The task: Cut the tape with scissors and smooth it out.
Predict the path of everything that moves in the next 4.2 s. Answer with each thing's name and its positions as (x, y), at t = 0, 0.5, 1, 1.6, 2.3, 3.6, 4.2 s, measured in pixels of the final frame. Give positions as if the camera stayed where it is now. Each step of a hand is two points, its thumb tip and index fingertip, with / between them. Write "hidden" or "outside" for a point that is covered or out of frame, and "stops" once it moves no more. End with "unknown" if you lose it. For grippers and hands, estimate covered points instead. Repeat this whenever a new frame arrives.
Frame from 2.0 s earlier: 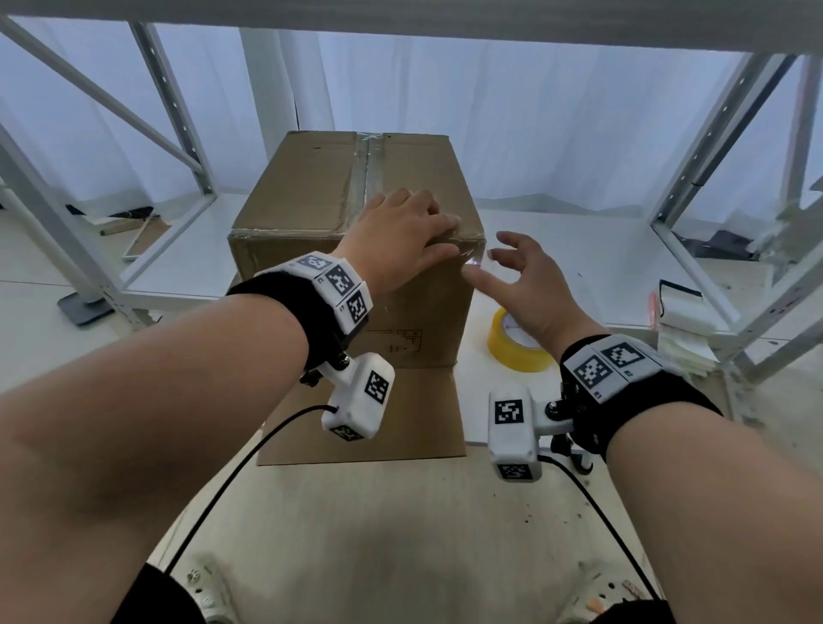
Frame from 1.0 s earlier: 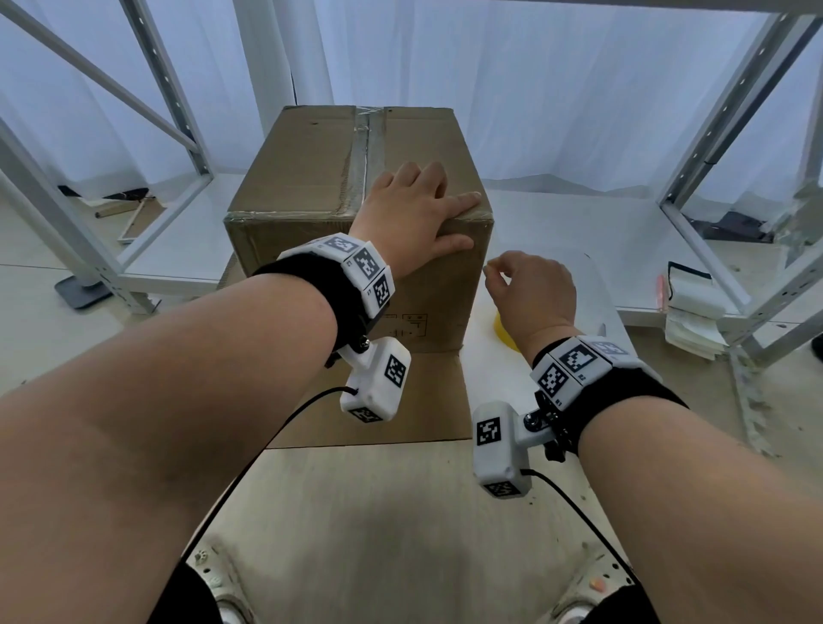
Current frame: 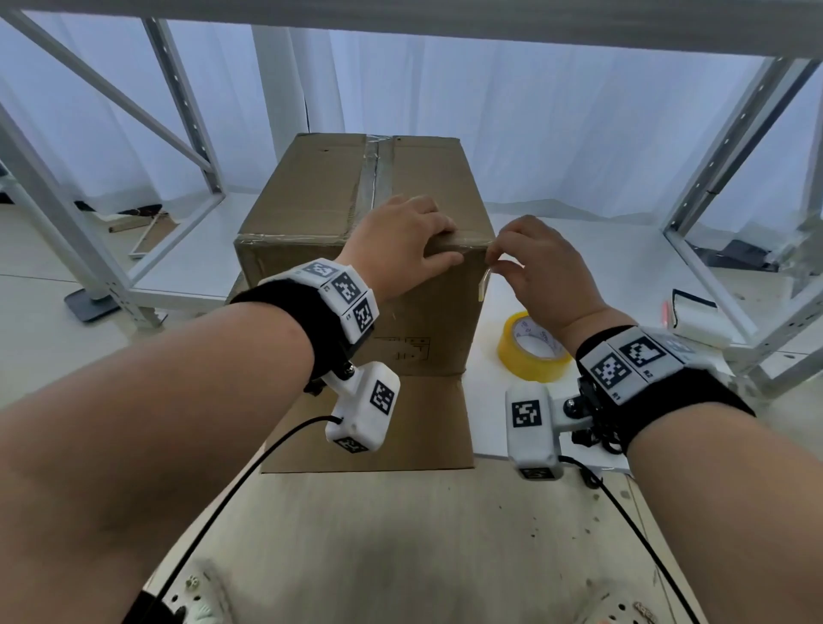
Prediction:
brown cardboard carton: (365, 257) (364, 252) (368, 253) (365, 251) (244, 253) (266, 260) (224, 294)
left hand: (462, 251)/(453, 224) (461, 249)/(452, 225) (457, 252)/(452, 228) (331, 253)/(318, 204) (220, 263)/(232, 263) (204, 227)/(205, 232) (163, 304)/(199, 265)
right hand: (494, 262)/(491, 261) (471, 255)/(482, 242) (464, 278)/(462, 222) (475, 246)/(463, 228) (259, 221)/(302, 202) (341, 222)/(351, 200) (264, 240)/(278, 226)

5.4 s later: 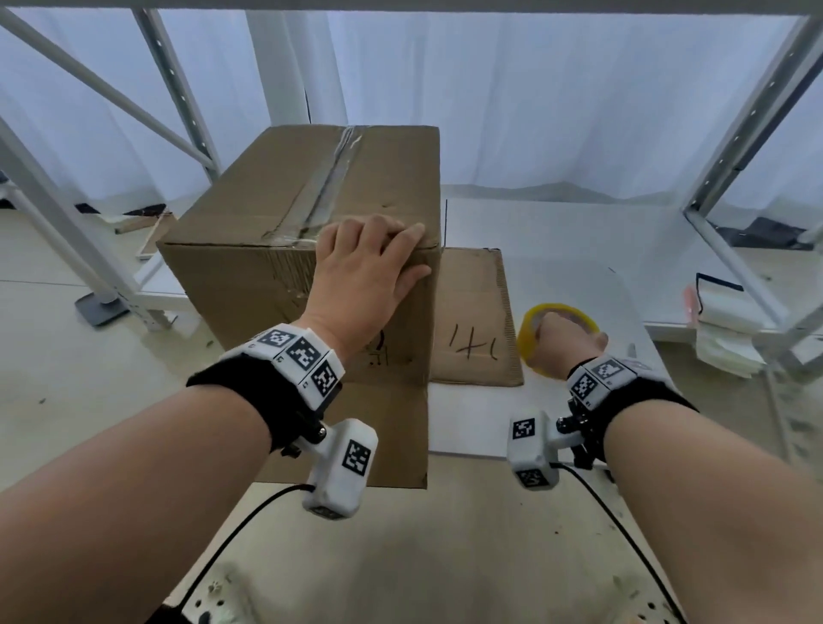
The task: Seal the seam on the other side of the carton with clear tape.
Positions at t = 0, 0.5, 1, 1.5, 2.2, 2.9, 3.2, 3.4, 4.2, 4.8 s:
brown cardboard carton: (321, 264) (330, 257) (345, 266) (364, 268) (401, 269) stops
yellowish roll of clear tape: (556, 333) (565, 297) (526, 273) (496, 238) (535, 207) (504, 224) (443, 392) (432, 402) (443, 399) (361, 216)
left hand: (423, 268)/(413, 232) (466, 255)/(452, 254) (419, 230)/(417, 224) (252, 240)/(240, 227) (451, 214)/(426, 196) (446, 248)/(446, 264) (434, 320)/(427, 327) (420, 322)/(412, 326) (361, 278)/(350, 297) (210, 185)/(222, 214)
right hand: (532, 344)/(540, 341) (565, 259)/(587, 235) (536, 234)/(493, 217) (501, 250)/(476, 226) (574, 170)/(604, 132) (520, 196)/(561, 159) (473, 290)/(465, 284) (434, 367)/(437, 316) (409, 310)/(414, 311) (298, 206)/(311, 131)

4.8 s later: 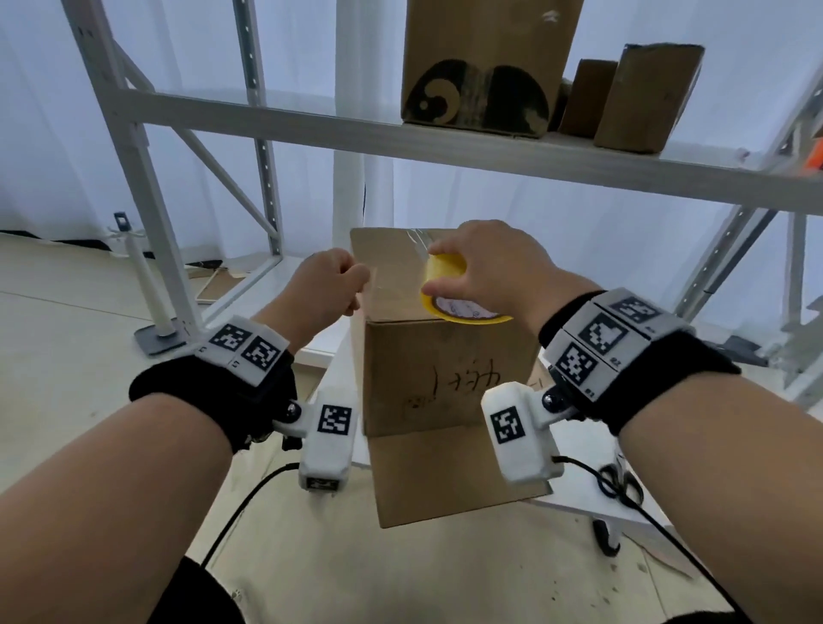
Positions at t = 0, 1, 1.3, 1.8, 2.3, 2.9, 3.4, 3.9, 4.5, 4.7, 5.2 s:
yellowish roll of clear tape: (463, 291) (428, 308) (412, 305) (410, 309) (413, 300) (419, 291) stops
left hand: (360, 262)/(362, 279) (342, 299)/(330, 319) (325, 299)/(315, 316) (329, 316)/(319, 332) (359, 337)/(348, 360) (359, 341)/(334, 351) (364, 356)/(361, 349) (360, 363)/(363, 354) (372, 359)/(374, 303) (381, 364)/(375, 305) (389, 341)/(381, 294)
right hand: (420, 281)/(426, 241) (382, 279)/(401, 266) (365, 275)/(390, 269) (363, 280)/(390, 275) (353, 266)/(373, 249) (380, 266)/(412, 240) (387, 256)/(412, 247) (389, 259)/(412, 244) stops

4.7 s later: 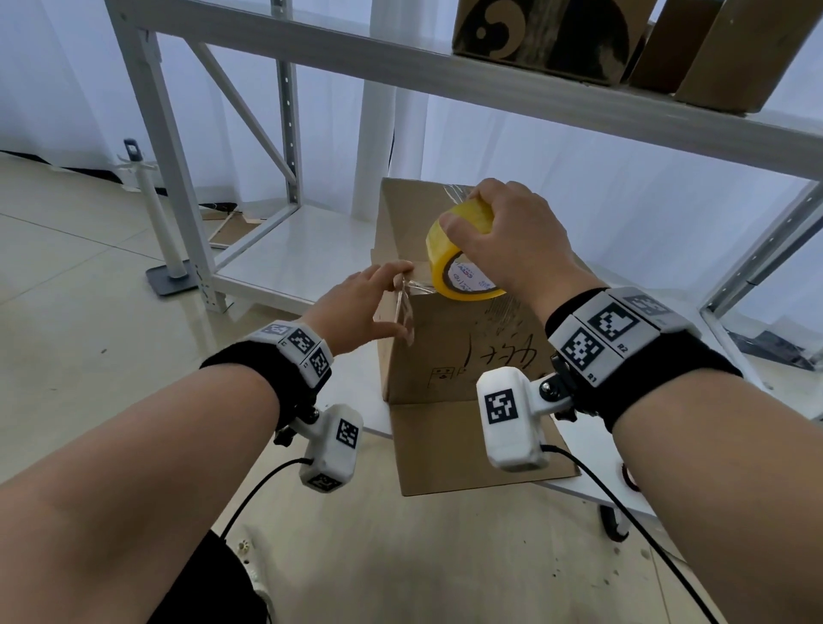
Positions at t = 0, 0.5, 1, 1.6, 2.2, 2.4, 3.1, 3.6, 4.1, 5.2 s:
yellowish roll of clear tape: (467, 253) (468, 254) (469, 252) (475, 252) (533, 264) (529, 265) (533, 257) (541, 250) (556, 259) (559, 252)
left hand: (410, 332)/(408, 266) (422, 307)/(418, 254) (429, 303)/(411, 260) (412, 300)/(413, 287) (417, 295)/(414, 285) (421, 291)/(429, 274) (450, 287)/(464, 259) (413, 284)/(424, 267) (437, 292)/(442, 267) (466, 301)/(468, 266)
right hand: (444, 214)/(467, 200) (443, 212)/(468, 198) (447, 205)/(471, 195) (437, 200)/(463, 206) (488, 228)/(520, 223) (485, 231)/(517, 230) (498, 216)/(522, 212) (495, 209)/(538, 221) (510, 209)/(555, 206) (538, 213)/(570, 198)

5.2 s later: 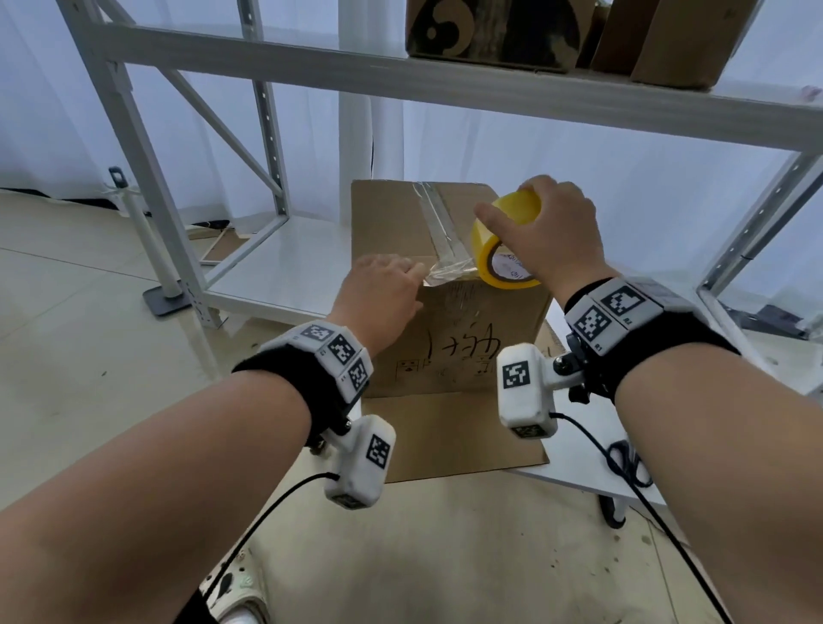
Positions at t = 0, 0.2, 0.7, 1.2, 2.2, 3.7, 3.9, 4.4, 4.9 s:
brown cardboard carton: (440, 293) (445, 288) (440, 288) (410, 294) (403, 295) (403, 293) (409, 294) stops
yellowish roll of clear tape: (512, 242) (518, 239) (523, 243) (465, 245) (508, 257) (520, 265) (553, 285) stops
left hand: (427, 297)/(428, 263) (435, 282)/(436, 254) (429, 281)/(437, 250) (381, 284)/(380, 259) (385, 293)/(382, 254) (419, 300)/(415, 248) (427, 305)/(421, 250) (443, 310)/(440, 256) (421, 299)/(423, 256)
right hand: (484, 206)/(520, 188) (505, 213)/(543, 178) (527, 249)/(526, 255) (498, 249)/(513, 169) (471, 214)/(513, 225) (479, 218)/(516, 226) (504, 243)/(550, 248) (512, 250)/(544, 256) (521, 250)/(536, 239)

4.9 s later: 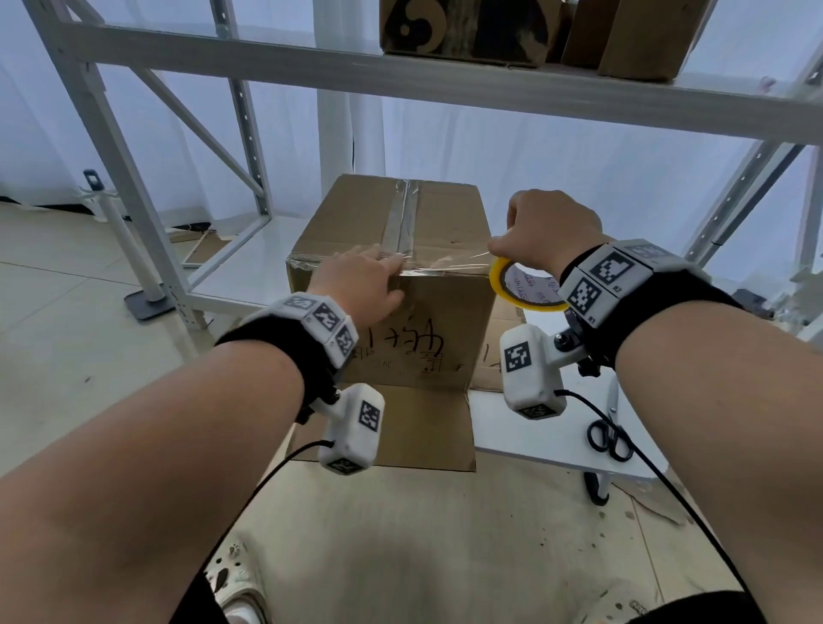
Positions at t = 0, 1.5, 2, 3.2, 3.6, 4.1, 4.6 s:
yellowish roll of clear tape: (530, 275) (549, 271) (559, 277) (561, 266) (561, 295) (552, 312) (533, 313)
left hand: (403, 289)/(404, 247) (452, 290)/(447, 255) (472, 296)/(484, 248) (474, 301)/(465, 244) (482, 311)/(476, 247) (485, 312)/(495, 257) (442, 280)/(478, 251)
right hand: (497, 239)/(511, 228) (515, 222)/(536, 216) (515, 240)/(542, 234) (513, 223)/(534, 219) (527, 255)/(547, 255) (511, 263)/(543, 274) (518, 265)/(536, 282)

